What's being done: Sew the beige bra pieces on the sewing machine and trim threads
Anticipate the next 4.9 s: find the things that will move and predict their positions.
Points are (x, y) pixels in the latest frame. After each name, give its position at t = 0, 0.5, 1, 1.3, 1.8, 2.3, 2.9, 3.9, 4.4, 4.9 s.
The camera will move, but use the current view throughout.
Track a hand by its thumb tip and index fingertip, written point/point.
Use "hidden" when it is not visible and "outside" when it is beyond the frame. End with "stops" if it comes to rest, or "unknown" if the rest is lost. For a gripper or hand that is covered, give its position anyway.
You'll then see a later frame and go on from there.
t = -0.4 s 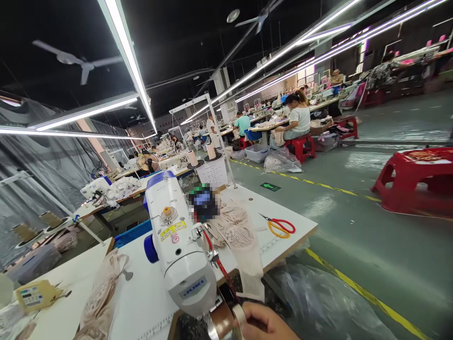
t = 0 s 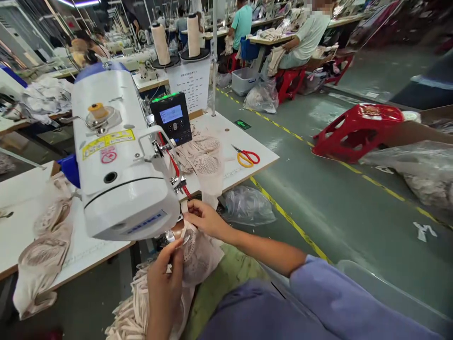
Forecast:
beige lace bra: (197, 253) (197, 237) (201, 235) (202, 235) (201, 235) (196, 241) (194, 238) (221, 260) (186, 288) (178, 283)
left hand: (180, 250)/(180, 242) (180, 244)/(175, 231) (193, 242)/(185, 224) (193, 241)/(184, 224) (193, 244)/(182, 224) (185, 240)/(164, 231) (192, 241)/(164, 226) (185, 260)/(186, 254) unknown
right hand: (182, 214)/(184, 214) (175, 206)/(174, 208) unknown

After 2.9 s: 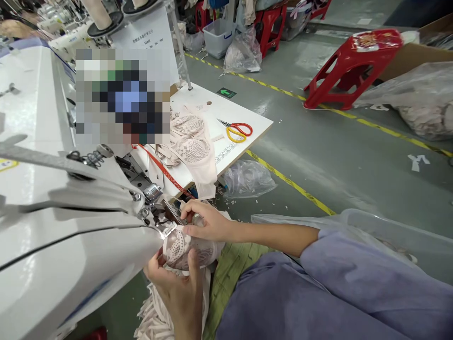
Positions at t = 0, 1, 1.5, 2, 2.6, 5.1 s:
beige lace bra: (193, 249) (228, 266) (198, 298) (187, 300) (196, 297) (201, 258)
left hand: (191, 251)/(155, 245) (187, 278)/(188, 266) unknown
right hand: (183, 230)/(183, 220) (212, 250)/(206, 250) (226, 276)/(224, 272) (230, 235)/(229, 232) (193, 283)/(191, 280) (225, 216)/(222, 216)

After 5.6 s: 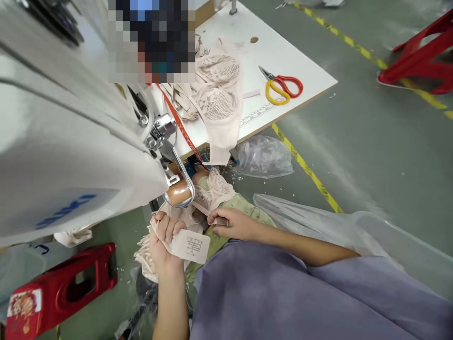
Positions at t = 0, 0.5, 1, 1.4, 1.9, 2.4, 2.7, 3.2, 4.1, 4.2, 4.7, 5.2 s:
beige lace bra: (185, 244) (181, 221) (192, 219) (186, 221) (184, 220) (184, 222) (188, 219) (185, 221) (186, 217) (186, 217) (183, 221) (160, 225)
left hand: (157, 215)/(156, 221) (192, 215)/(194, 215) (202, 215)/(199, 205) (194, 212)/(193, 208) (197, 215)/(195, 208) (203, 225)/(197, 213) (206, 221)/(205, 213) (203, 224)/(201, 208) (203, 218)/(202, 215) (202, 218)/(202, 215) (197, 226)/(193, 215) (171, 250)/(124, 220)
right hand: (214, 232)/(210, 224) (198, 230)/(201, 227) (205, 219)/(205, 216) (204, 216)/(203, 214) (201, 214)/(200, 213) (210, 218)/(209, 222) (210, 221)/(211, 223) (215, 215)/(208, 210) (207, 220)/(206, 215) (206, 220)/(205, 215) (205, 218)/(202, 215) (187, 207)/(187, 209)

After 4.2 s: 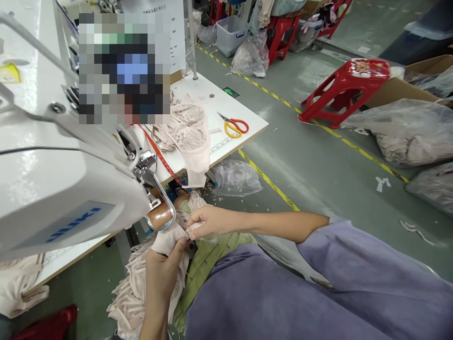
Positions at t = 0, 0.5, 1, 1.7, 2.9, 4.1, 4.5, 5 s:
beige lace bra: (170, 240) (167, 244) (145, 248) (148, 238) (147, 237) (164, 223) (162, 228) (160, 226)
left hand: (185, 238)/(185, 237) (181, 246)/(177, 237) (156, 275)/(106, 251) (165, 236)/(163, 220) (166, 242)/(165, 219) (171, 230)/(154, 213) (167, 233)/(152, 215) (167, 232)/(143, 221)
right hand: (189, 240)/(188, 236) (187, 236)/(184, 235) (170, 226)/(171, 229) (164, 213)/(163, 212) (175, 207)/(164, 207) (151, 191)/(140, 183) (150, 190)/(142, 183) (151, 190)/(146, 180)

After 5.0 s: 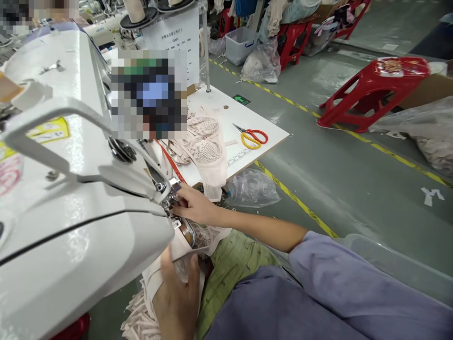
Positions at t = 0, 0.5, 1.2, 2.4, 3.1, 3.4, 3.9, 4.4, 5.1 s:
beige lace bra: (180, 250) (208, 261) (207, 254) hidden (195, 271) (191, 280) (186, 273) (183, 275) (199, 271)
red and yellow scissors: (251, 136) (251, 136) (251, 136) (246, 135) (233, 265) (227, 267) (224, 271) (219, 267) hidden
left hand: (187, 256)/(162, 241) (240, 292)/(207, 258) (203, 261)/(213, 278) unknown
right hand: (170, 210)/(165, 199) (216, 247)/(218, 249) (212, 257)/(212, 258) (250, 135)/(252, 130) (241, 281)/(227, 260) (237, 279)/(221, 264) (240, 295)/(218, 272) (224, 281)/(211, 266) unknown

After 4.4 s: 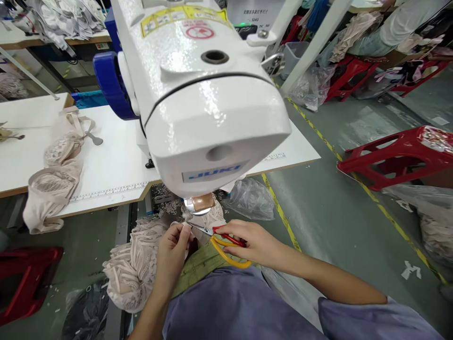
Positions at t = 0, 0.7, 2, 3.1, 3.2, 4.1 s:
beige lace bra: (190, 230) (210, 230) (195, 226) (213, 212) (213, 211) (197, 210)
red and yellow scissors: (219, 238) hidden (279, 144) stops
left hand: (190, 225)/(191, 238) (203, 230)/(207, 235) (226, 243)/(188, 211) (197, 224)/(191, 198) (196, 224)/(191, 197) (202, 224)/(196, 197)

